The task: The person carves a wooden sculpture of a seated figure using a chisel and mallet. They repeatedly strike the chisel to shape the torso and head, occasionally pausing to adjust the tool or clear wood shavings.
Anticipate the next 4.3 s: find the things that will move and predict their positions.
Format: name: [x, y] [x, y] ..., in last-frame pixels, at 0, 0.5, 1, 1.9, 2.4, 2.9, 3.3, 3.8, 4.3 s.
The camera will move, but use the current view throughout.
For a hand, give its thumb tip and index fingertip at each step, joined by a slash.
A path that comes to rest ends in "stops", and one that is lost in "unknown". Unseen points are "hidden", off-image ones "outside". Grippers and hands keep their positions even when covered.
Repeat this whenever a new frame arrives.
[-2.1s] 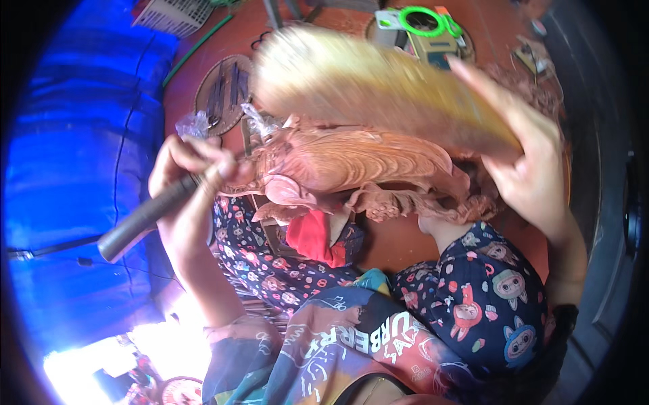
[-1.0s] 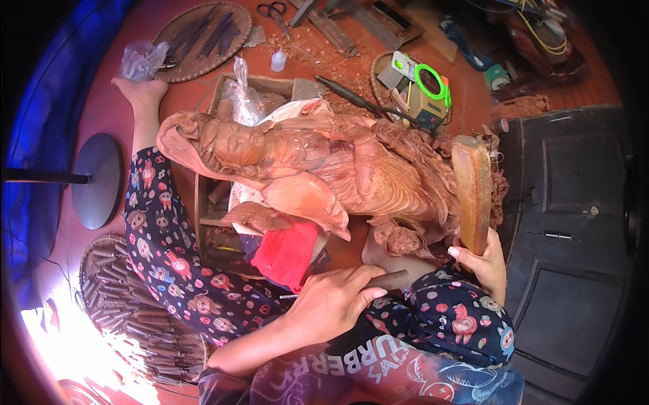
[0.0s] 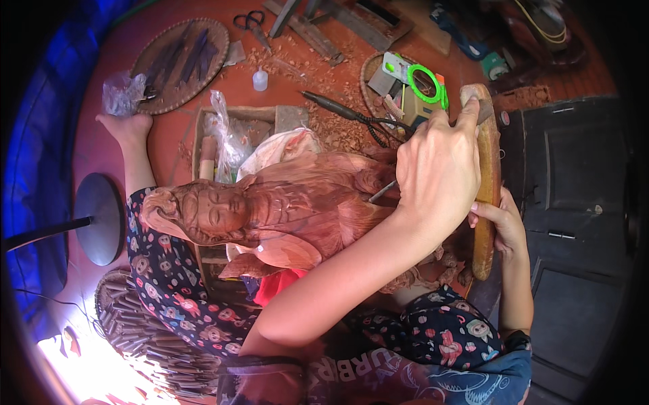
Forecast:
flat wooden mallet: [488, 182] [479, 184] [485, 179] [510, 150] [519, 153] [510, 153] [508, 153] [518, 147] [531, 149]
carving chisel with dark handle: [426, 157] [412, 151] [410, 149] [409, 144] [431, 160] [416, 145] [414, 146] [415, 143] [420, 143]
left hand: [468, 130]/[464, 106] [451, 119]/[443, 99] [447, 113]/[436, 95] [444, 104]/[432, 86] [474, 124]/[461, 101] [461, 109]/[448, 84] [458, 107]/[443, 84] [458, 103]/[442, 79] [466, 108]/[453, 80]
right hand: [470, 205]/[469, 190] [462, 208]/[460, 193] [470, 201]/[470, 182] [500, 184]/[507, 135] [503, 183]/[510, 142] [495, 187]/[501, 141] [497, 183]/[505, 137] [503, 182]/[513, 136] [511, 183]/[524, 138]

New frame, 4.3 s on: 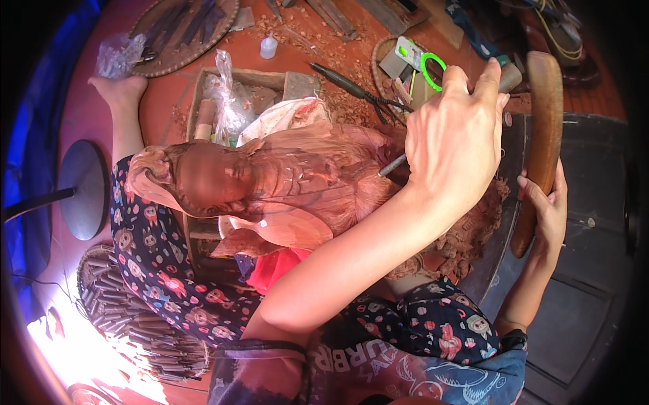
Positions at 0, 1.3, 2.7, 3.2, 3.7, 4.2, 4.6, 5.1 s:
flat wooden mallet: [544, 152] [556, 164] [575, 161] [585, 179] [587, 164] [603, 192] [483, 277] [402, 306]
carving chisel with dark handle: [446, 127] [460, 133] [458, 149] [468, 137] [472, 142] [465, 167] [344, 322] [122, 351]
left hand: [497, 100]/[487, 70] [519, 114]/[511, 81] [532, 144]/[527, 95] [530, 129]/[522, 82] [538, 138]/[533, 88] [552, 203]/[560, 139] [383, 329]/[388, 293] [120, 349]/[122, 344]
right hand: [522, 181]/[537, 140] [527, 197]/[543, 169] [549, 210]/[577, 178] [547, 213]/[565, 190] [557, 212]/[580, 188] [564, 234]/[591, 214] [497, 289]/[509, 250] [439, 312]/[421, 295]

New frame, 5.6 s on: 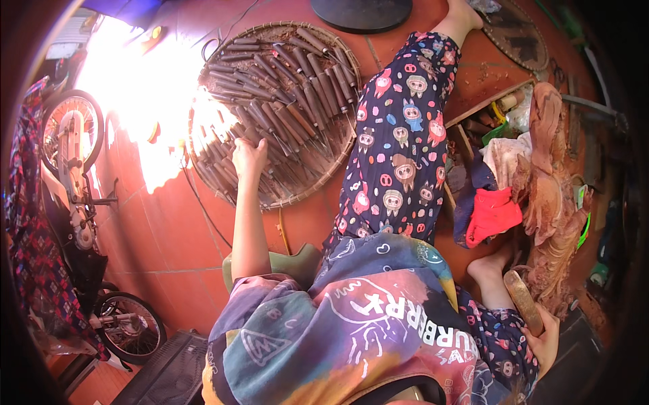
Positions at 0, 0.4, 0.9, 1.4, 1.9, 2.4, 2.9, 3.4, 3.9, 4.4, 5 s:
flat wooden mallet: [523, 302] [528, 298] [527, 300] [512, 301] [602, 317] [589, 335] [578, 325] [578, 325] [577, 325] [576, 328] [579, 339]
narrow gouge with grey handle: hidden hidden hidden hidden [291, 85] [584, 275] [588, 251] [587, 253] [586, 251] [588, 250] [587, 256]
left hand: [264, 138]/[248, 145] [260, 129]/[254, 134] [291, 123]/[288, 124] [317, 121]/[305, 126] [337, 72]/[336, 88] [590, 302]/[595, 291] [599, 279]/[598, 266] [598, 282]/[597, 268] [599, 277]/[596, 264] [601, 276]/[599, 263] [602, 287]/[600, 273]
right hand: [524, 333]/[534, 307] [526, 332]/[535, 301] [523, 335]/[531, 308] [522, 330]/[531, 301] [571, 329]/[585, 317] [574, 329]/[579, 326] [563, 323]/[567, 320] [560, 324]/[565, 323] [559, 321]/[565, 320] [558, 324]/[565, 323] [559, 332]/[566, 332]

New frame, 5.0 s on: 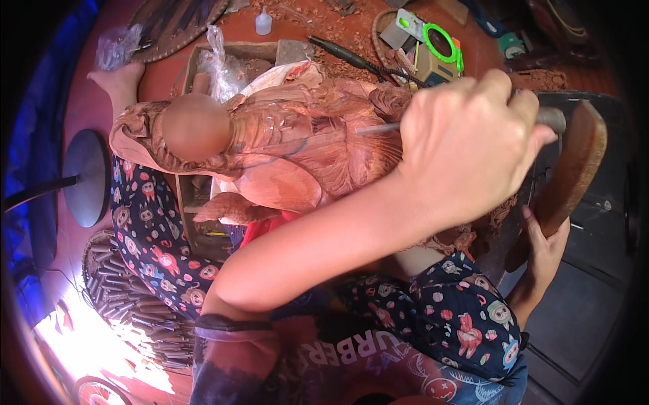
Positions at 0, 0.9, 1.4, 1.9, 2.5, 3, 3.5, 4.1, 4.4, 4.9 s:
flat wooden mallet: [566, 184] [561, 182] [567, 183] [584, 192] [602, 213] [585, 198] [588, 198] [602, 225] [615, 241] [620, 276]
narrow gouge with grey handle: [461, 124] [463, 114] [471, 113] [479, 114] [489, 157] [479, 108] [481, 113] [491, 134] [493, 139] [493, 167]
left hand: [542, 141]/[516, 119] [533, 131]/[505, 113] [548, 137]/[519, 114] [555, 147]/[529, 122] [568, 195]/[535, 164] [557, 137]/[518, 111] [561, 144]/[522, 122] [578, 199]/[534, 154] [581, 216]/[538, 159] [568, 275]/[531, 189]
right hand: [527, 207]/[539, 191] [521, 205]/[536, 188] [529, 209]/[542, 195] [542, 212]/[556, 198] [549, 215]/[565, 198] [533, 208]/[557, 185] [539, 206]/[555, 190] [560, 214]/[572, 205] [566, 221]/[589, 198] [569, 210]/[598, 187]

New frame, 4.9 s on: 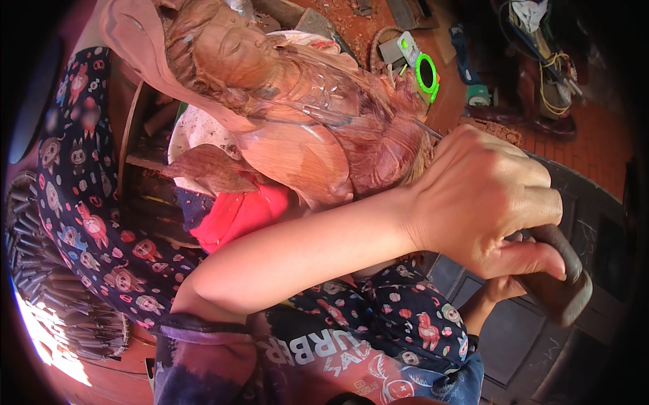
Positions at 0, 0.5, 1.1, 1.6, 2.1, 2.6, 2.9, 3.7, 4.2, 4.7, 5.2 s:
flat wooden mallet: [556, 292] [543, 314] [559, 302] [563, 301] [556, 332] [549, 349] [542, 339] [553, 222] [542, 209] [538, 196] [539, 192]
narrow gouge with grey handle: [502, 197] [488, 208] [498, 184] [499, 192] [486, 219] [489, 215] [490, 215] [499, 142] [487, 137] [486, 127] [492, 128]
left hand: [546, 273]/[525, 218] [531, 281]/[492, 228] [557, 228]/[521, 209] [562, 230]/[516, 214] [544, 266]/[503, 238] [541, 273]/[502, 239] [545, 256]/[499, 225] [553, 166]/[544, 150] [538, 157]/[526, 144] [542, 143]/[525, 127] [549, 151]/[531, 133]
right hand: [514, 240]/[542, 228] [514, 233]/[541, 222] [519, 233]/[544, 222] [519, 237]/[543, 227] [522, 230]/[544, 219] [522, 235]/[543, 224] [522, 227]/[542, 216] [506, 215]/[532, 198] [501, 210]/[520, 191] [504, 203]/[519, 190] [504, 208]/[521, 199]

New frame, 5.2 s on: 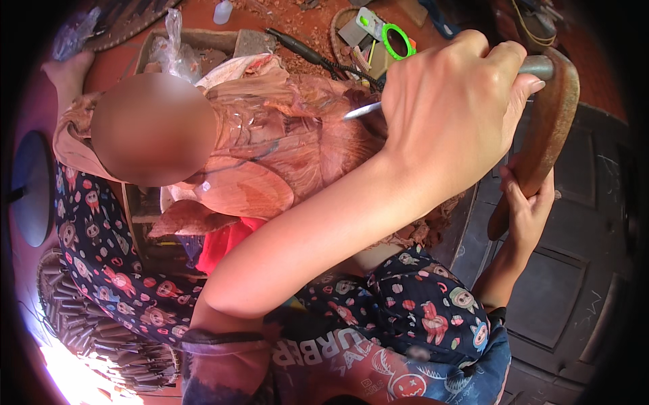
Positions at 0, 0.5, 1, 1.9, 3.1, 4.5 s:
flat wooden mallet: [542, 142] [548, 151] [545, 148] [552, 144] [555, 151] [564, 186]
narrow gouge with grey handle: [449, 89] [454, 92] [450, 95] [451, 93] [449, 93] [454, 122]
left hand: [529, 94]/[501, 78] [525, 93]/[504, 79] [521, 91]/[498, 81] [526, 93]/[505, 76] [522, 92]/[498, 77] [542, 134]/[516, 114]
right hand: [507, 170]/[524, 154] [506, 171]/[523, 160] [502, 170]/[520, 159] [515, 163]/[531, 150] [513, 168]/[529, 158] [530, 181]/[549, 163]

